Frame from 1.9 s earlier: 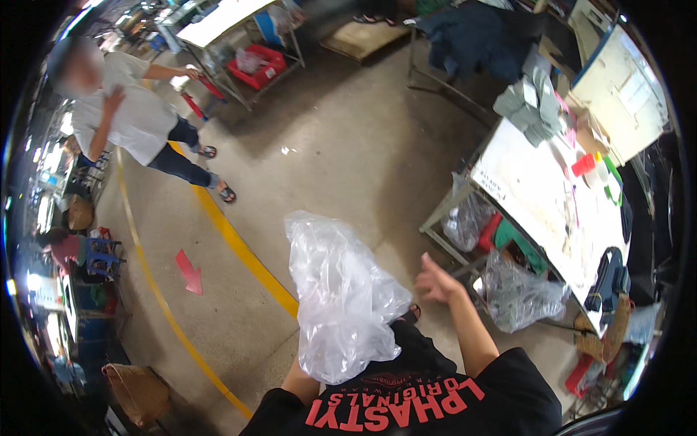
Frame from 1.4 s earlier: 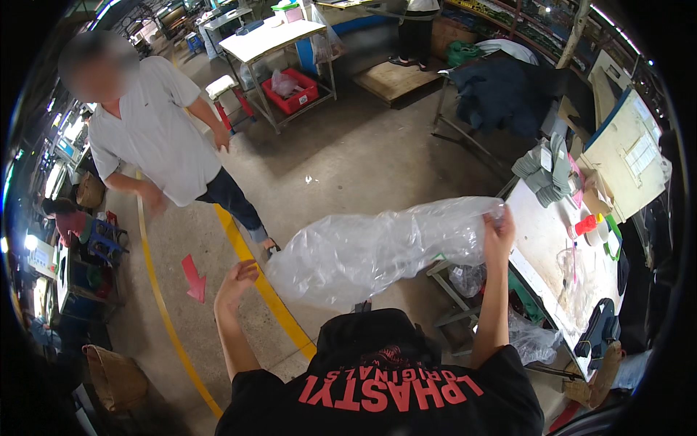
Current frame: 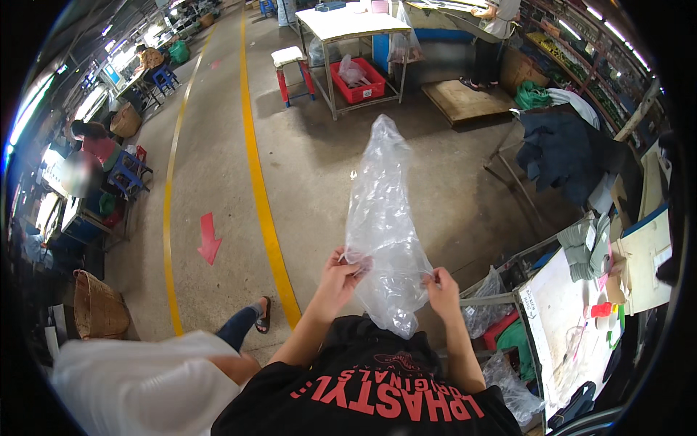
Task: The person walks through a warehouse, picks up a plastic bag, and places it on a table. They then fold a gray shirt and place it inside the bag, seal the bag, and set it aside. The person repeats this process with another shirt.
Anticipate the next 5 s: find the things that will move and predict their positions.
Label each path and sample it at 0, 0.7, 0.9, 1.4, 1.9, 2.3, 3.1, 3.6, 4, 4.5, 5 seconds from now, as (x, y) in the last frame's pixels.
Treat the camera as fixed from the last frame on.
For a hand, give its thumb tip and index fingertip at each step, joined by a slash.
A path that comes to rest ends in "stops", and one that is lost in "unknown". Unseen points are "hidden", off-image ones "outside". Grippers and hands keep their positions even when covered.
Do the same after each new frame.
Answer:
large clear plastic bag: (384, 234) (371, 225) (371, 243) (390, 261) (413, 277) (393, 266) (496, 272) (571, 313) (557, 313) (547, 307) (553, 306)
left hand: (356, 262)/(352, 245) (342, 246)/(349, 240) (347, 261)/(368, 265) (325, 263)/(327, 250) (341, 280)/(347, 264) (326, 240)/(342, 238) (428, 215)/(435, 220) (567, 245)/(557, 251) (577, 283)/(579, 282) (548, 270)/(554, 263) (551, 270)/(553, 263)
right hand: (425, 276)/(430, 277) (425, 255)/(452, 223) (389, 258)/(412, 224) (445, 259)/(443, 251) (479, 266)/(472, 260) (437, 292)/(437, 282) (509, 336)/(520, 326) (601, 366)/(620, 365) (543, 328)/(541, 320) (533, 339)/(534, 334) (546, 341)/(544, 339)

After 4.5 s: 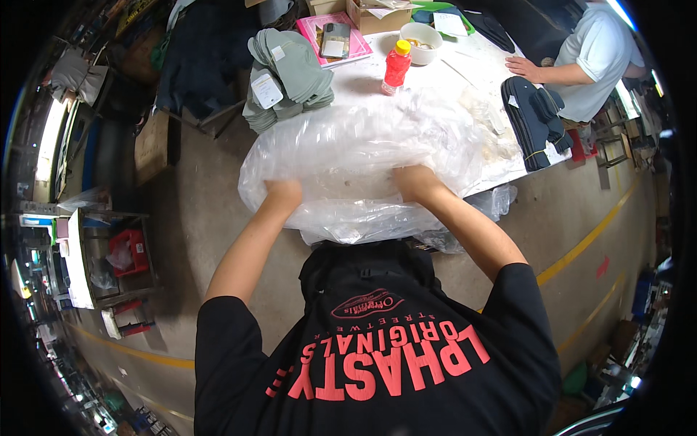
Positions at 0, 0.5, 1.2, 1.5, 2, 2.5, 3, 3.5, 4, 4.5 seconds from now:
large clear plastic bag: (359, 169) (359, 166) (360, 166) (357, 162) (361, 145) (365, 167) stops
bundle of narrow gray fabric strips: (292, 65) (292, 65) (292, 65) (292, 65) (292, 65) (292, 65) (275, 57) (298, 58) (356, 52) (365, 59)
pack of white labels: (266, 89) (266, 89) (266, 89) (266, 89) (266, 89) (266, 89) (266, 89) (276, 96) (274, 85) (307, 59)
left hand: (305, 166)/(300, 149) (305, 165)/(301, 149) (319, 154)/(310, 133) (323, 170)/(319, 145) (361, 116)/(348, 101) (217, 93)/(238, 86) (252, 98)/(249, 94) (276, 96)/(260, 85) (276, 83)/(264, 70) (289, 50)/(286, 41)
right hand: (401, 187)/(396, 179) (409, 178)/(408, 174) (403, 160)/(396, 144) (419, 155)/(409, 139) (374, 219)/(365, 199) (370, 87)/(339, 60) (274, 78)/(295, 39) (295, 56)/(322, 38) (349, 46)/(385, 44) (323, 39)/(335, 44)

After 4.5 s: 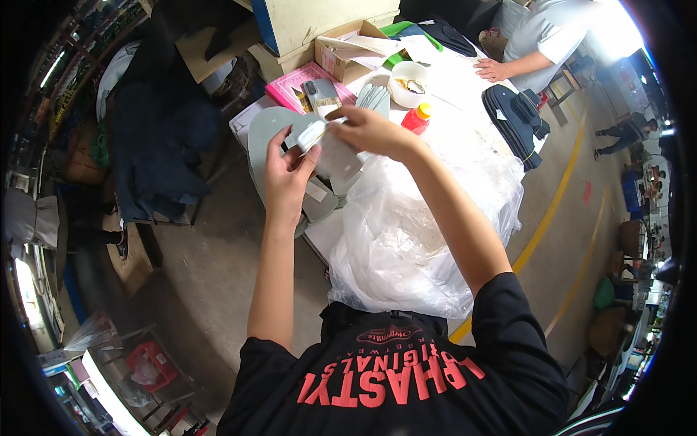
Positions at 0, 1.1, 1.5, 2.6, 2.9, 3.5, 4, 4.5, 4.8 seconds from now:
large clear plastic bag: (414, 229) (414, 229) (414, 229) (414, 229) (414, 229) (408, 241) (416, 198) (430, 202) (434, 209)
pack of white labels: (329, 149) (372, 130) stops
stack of gray U-shaped shoe uppers: (285, 150) (290, 171) (279, 171) (373, 246) (375, 245) (376, 237) (389, 256) stops
left hand: (311, 146)/(291, 130) (267, 192)/(278, 188) (266, 205)/(263, 187) (410, 295)/(377, 290) (381, 286)/(362, 294) (314, 244)/(306, 241) (431, 249)/(437, 246) (425, 224)/(412, 229) (426, 227)/(415, 227)
right hand: (337, 119)/(343, 117) (306, 172)/(327, 170) (293, 181)/(301, 162) (425, 265)/(426, 248) (425, 275)/(427, 254) (394, 291)/(381, 269) (420, 225)/(405, 212) (458, 207)/(443, 190) (427, 226)/(417, 208)

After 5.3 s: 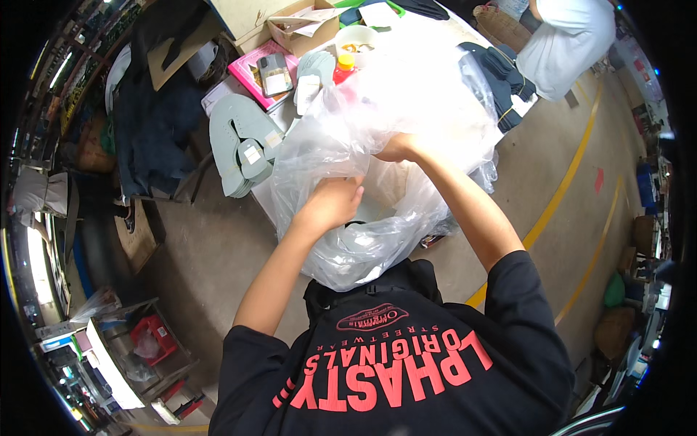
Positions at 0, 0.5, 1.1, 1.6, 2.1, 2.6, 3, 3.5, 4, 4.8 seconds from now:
large clear plastic bag: (381, 163) (387, 156) (387, 156) (387, 156) (387, 156) (387, 156) (387, 156) (387, 156) (387, 156) (350, 195)
stack of gray U-shaped shoe uppers: (244, 140) (244, 140) (236, 157) (240, 158) (243, 158) (245, 175) (189, 179) (392, 150) (379, 164) (377, 161)
left hand: (363, 189)/(363, 184) (211, 147)/(219, 153) (223, 171)/(244, 178) (234, 179)/(249, 196) (274, 120)/(271, 117) (234, 168)/(240, 154) (163, 201)/(161, 176) (288, 193)/(302, 160) (353, 155)/(347, 147) (381, 225)/(372, 207)
right hand: (368, 164)/(371, 162) (228, 211)/(235, 192) (246, 179)/(278, 158) (246, 197)/(242, 207) (252, 199)/(252, 206) (247, 204)/(266, 199) (224, 207)/(239, 176) (480, 92)/(466, 40) (367, 129)/(375, 112) (404, 213)/(388, 172)

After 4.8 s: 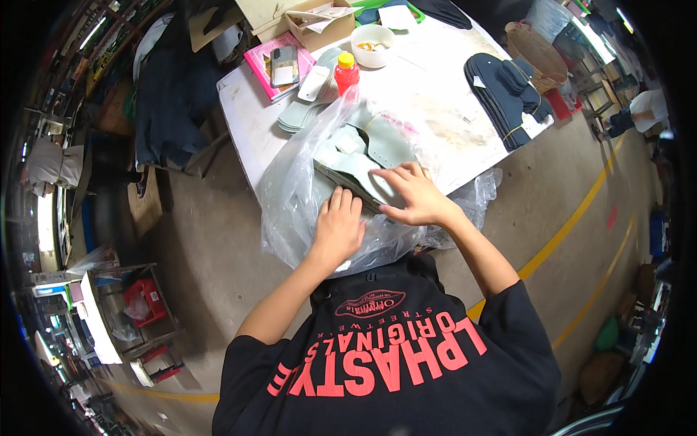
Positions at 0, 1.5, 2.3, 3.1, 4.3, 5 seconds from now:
large clear plastic bag: (332, 191) (340, 197) (356, 193) (365, 158) (388, 190) (384, 188)
stack of gray U-shaped shoe uppers: (365, 161) (375, 163) (370, 173) (375, 171) (375, 204) (374, 203)
left hand: (362, 225)/(356, 206) (392, 200)/(400, 173) (368, 138)/(354, 117) (374, 148)/(366, 138) (381, 200)/(373, 171) (402, 214)/(402, 184)
right hand: (386, 217)/(375, 173) (437, 195)/(434, 202) (390, 122)/(397, 115) (379, 44)/(379, 39) (437, 202)/(433, 201) (426, 234)/(420, 238)

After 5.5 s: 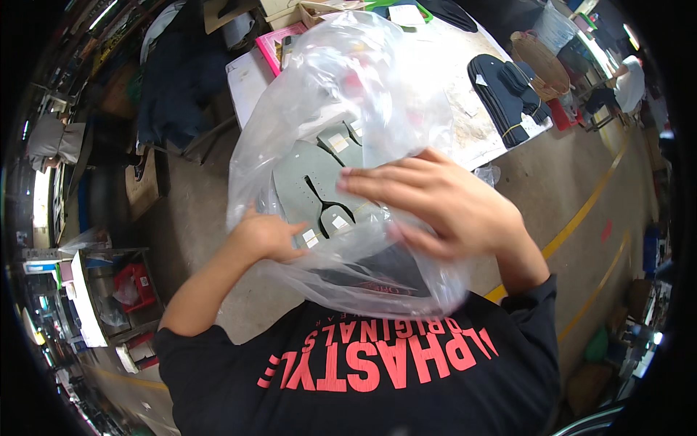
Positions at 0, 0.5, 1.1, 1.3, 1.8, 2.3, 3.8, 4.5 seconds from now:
large clear plastic bag: (343, 169) (315, 152) (326, 167) (333, 156) (326, 177) (335, 181) (291, 169) (318, 188)
bundle of narrow gray fabric strips: (320, 77) (320, 77) (320, 77) (320, 77) (320, 77) (328, 82) (331, 207) (310, 203)
pack of white labels: (322, 69) (322, 69) (322, 69) (322, 69) (322, 69) (331, 71) (329, 190) (302, 170)
left hand: (300, 253)/(303, 225) (193, 184)/(198, 179) (195, 185)/(202, 174) (262, 203)/(282, 177) (322, 213)/(331, 201) (333, 223)/(337, 191) (238, 169)/(253, 135) (298, 297)/(323, 290)
right hand: (412, 227)/(369, 194) (432, 123)/(447, 120) (449, 153)/(471, 145) (412, 117)/(407, 111) (346, 182)/(332, 157) (320, 76)/(338, 85) (330, 186)/(327, 182) (304, 180)/(325, 167)

